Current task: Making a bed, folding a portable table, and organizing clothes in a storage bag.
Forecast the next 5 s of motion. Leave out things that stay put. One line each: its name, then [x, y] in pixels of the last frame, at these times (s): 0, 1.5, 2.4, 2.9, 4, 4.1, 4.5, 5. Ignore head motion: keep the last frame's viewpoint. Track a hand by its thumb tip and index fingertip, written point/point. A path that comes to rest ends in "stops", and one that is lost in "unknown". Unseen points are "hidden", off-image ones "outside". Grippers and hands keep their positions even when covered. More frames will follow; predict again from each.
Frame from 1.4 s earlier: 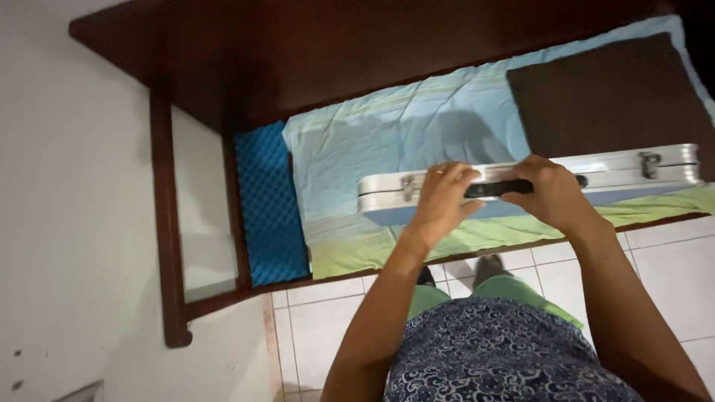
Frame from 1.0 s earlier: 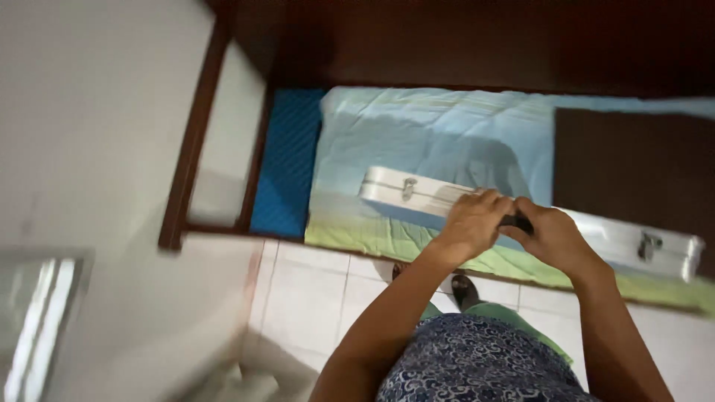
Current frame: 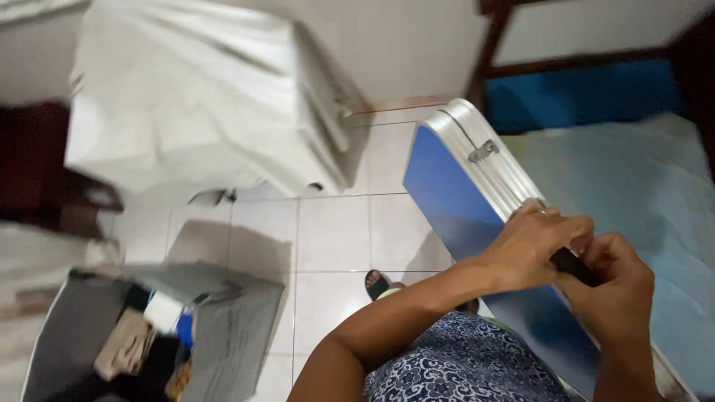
blue folding table with silver frame: [525, 257] [169, 198] [57, 230] [61, 211] [101, 162] [100, 159] [87, 155] [60, 145]
left hand: [567, 271]/[578, 248] [97, 198]/[87, 191] outside outside [42, 162]/[49, 162] [43, 160]/[50, 160] [29, 158]/[30, 156] [13, 171]/[3, 181]
right hand: [556, 270]/[581, 261] [107, 203]/[104, 189] outside outside [35, 153]/[28, 152] [33, 148]/[26, 151] [26, 148]/[21, 150] [1, 168]/outside

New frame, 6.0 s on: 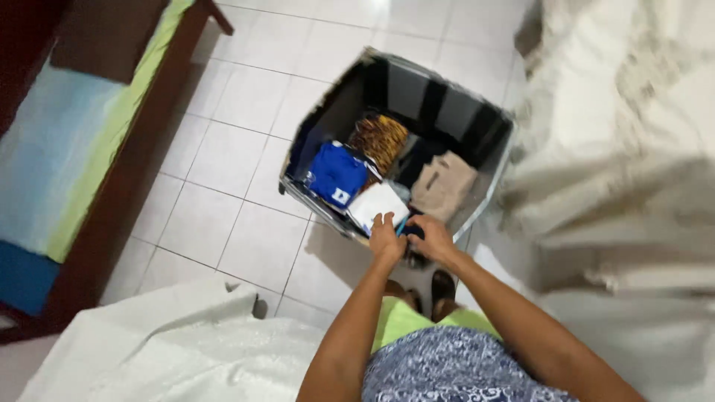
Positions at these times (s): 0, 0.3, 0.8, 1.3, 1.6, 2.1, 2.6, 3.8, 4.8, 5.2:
left hand: [404, 239]/[390, 215] [369, 201]/[353, 179] [290, 113]/[286, 83] [293, 48]/[302, 20] [322, 21]/[343, 1] [396, 18]/[422, 18] [435, 79]/[459, 87] [427, 104]/[435, 129] [395, 154]/[412, 180] [317, 205]/[355, 214]
right hand: [410, 238]/[410, 224] [370, 195]/[372, 179] [351, 135]/[362, 142] [355, 101]/[361, 113] [376, 84]/[381, 101] [406, 76]/[410, 91] [435, 79]/[429, 101] [418, 111]/[416, 126] [338, 156]/[345, 179] [294, 232]/[292, 245]

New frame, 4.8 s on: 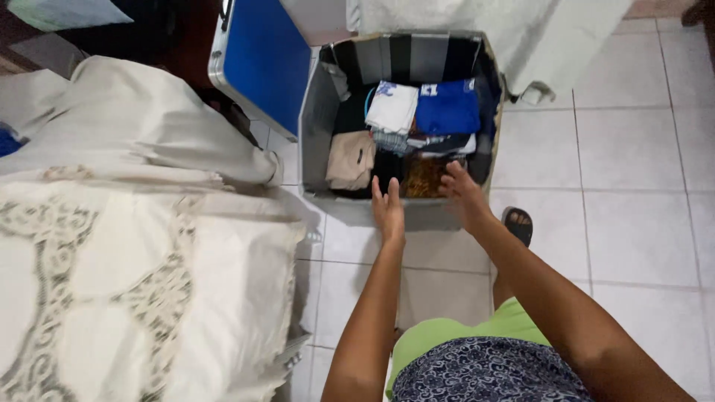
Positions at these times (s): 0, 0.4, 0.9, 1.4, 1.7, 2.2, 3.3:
gray storage bag of clothes: [400, 128] [400, 128] [400, 128] [385, 128] [386, 116] [377, 120] [401, 100]
left hand: [392, 182]/[374, 178] [464, 125]/[423, 136] [482, 93]/[438, 101] [487, 135]/[470, 151] [480, 141]/[473, 146] [460, 156]/[455, 151] [430, 182]/[421, 198]
right hand: [455, 167]/[446, 168] [479, 94]/[484, 102] [461, 95]/[474, 103] [468, 112]/[464, 120] [463, 105]/[461, 108] [444, 113]/[439, 118] [405, 120]/[409, 140]

